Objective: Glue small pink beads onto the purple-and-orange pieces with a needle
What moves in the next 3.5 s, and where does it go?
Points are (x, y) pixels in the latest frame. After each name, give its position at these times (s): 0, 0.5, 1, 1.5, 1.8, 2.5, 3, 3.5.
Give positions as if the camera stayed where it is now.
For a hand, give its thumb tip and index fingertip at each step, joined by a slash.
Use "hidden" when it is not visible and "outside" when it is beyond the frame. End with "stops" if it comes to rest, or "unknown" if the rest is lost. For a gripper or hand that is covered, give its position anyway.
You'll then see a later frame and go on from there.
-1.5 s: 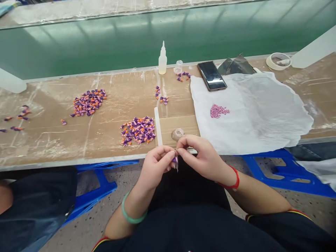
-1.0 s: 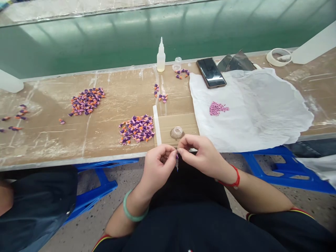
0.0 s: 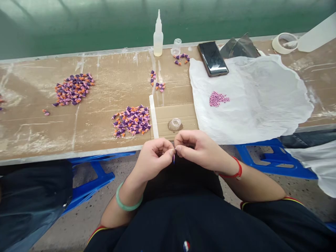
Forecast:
purple-and-orange piece: (173, 157) (170, 148) (165, 141) (165, 141) (165, 140) (173, 143) (176, 145) (173, 144)
left hand: (177, 153)/(171, 156) (174, 143)/(167, 147) (168, 143)/(169, 144) (169, 142)/(169, 144) (169, 142)/(168, 144) (177, 148)/(171, 145) (179, 151)/(174, 146) (177, 147)/(171, 146)
right hand: (178, 150)/(181, 153) (185, 135)/(187, 142) (185, 120)/(188, 126) (180, 122)/(186, 126) (180, 120)/(187, 124) (180, 140)/(184, 149) (183, 143)/(189, 152) (182, 141)/(184, 151)

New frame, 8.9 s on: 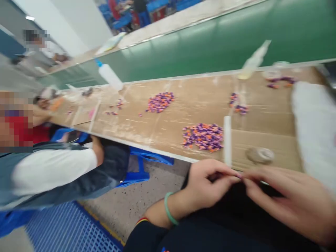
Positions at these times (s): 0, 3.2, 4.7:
purple-and-orange piece: hidden (238, 166) (279, 188)
left hand: (251, 182)/(243, 182) (254, 164)/(235, 160) (296, 194)/(274, 189)

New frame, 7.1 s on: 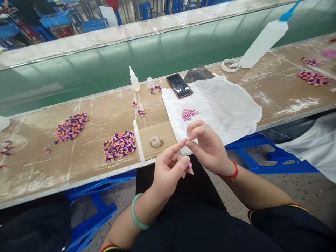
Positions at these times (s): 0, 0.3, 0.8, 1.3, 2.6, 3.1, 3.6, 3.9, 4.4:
purple-and-orange piece: (189, 167) (185, 170) hidden hidden (145, 166) (144, 158) (144, 157) (147, 158) (143, 155)
small pink bead: (187, 139) (182, 147) hidden hidden (154, 163) (156, 145) (154, 141) (154, 139) (153, 137)
right hand: (187, 141)/(191, 142) (187, 146)/(184, 147) (209, 157)/(198, 152) (189, 175)/(186, 171) unknown

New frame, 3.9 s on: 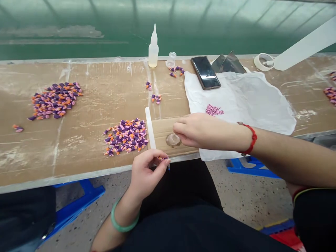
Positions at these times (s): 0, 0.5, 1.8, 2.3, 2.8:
purple-and-orange piece: (164, 159) (162, 156) (190, 185) (189, 202) (185, 199)
small pink bead: (181, 139) (175, 133) (194, 185) hidden hidden
left hand: (167, 159)/(168, 161) (167, 157)/(165, 158) (193, 192)/(187, 192) (201, 218)/(185, 203) (199, 225)/(184, 195)
right hand: (180, 135)/(184, 137) (179, 136)/(185, 139) (200, 184)/(203, 196) (197, 196)/(197, 205) (189, 192)/(181, 192)

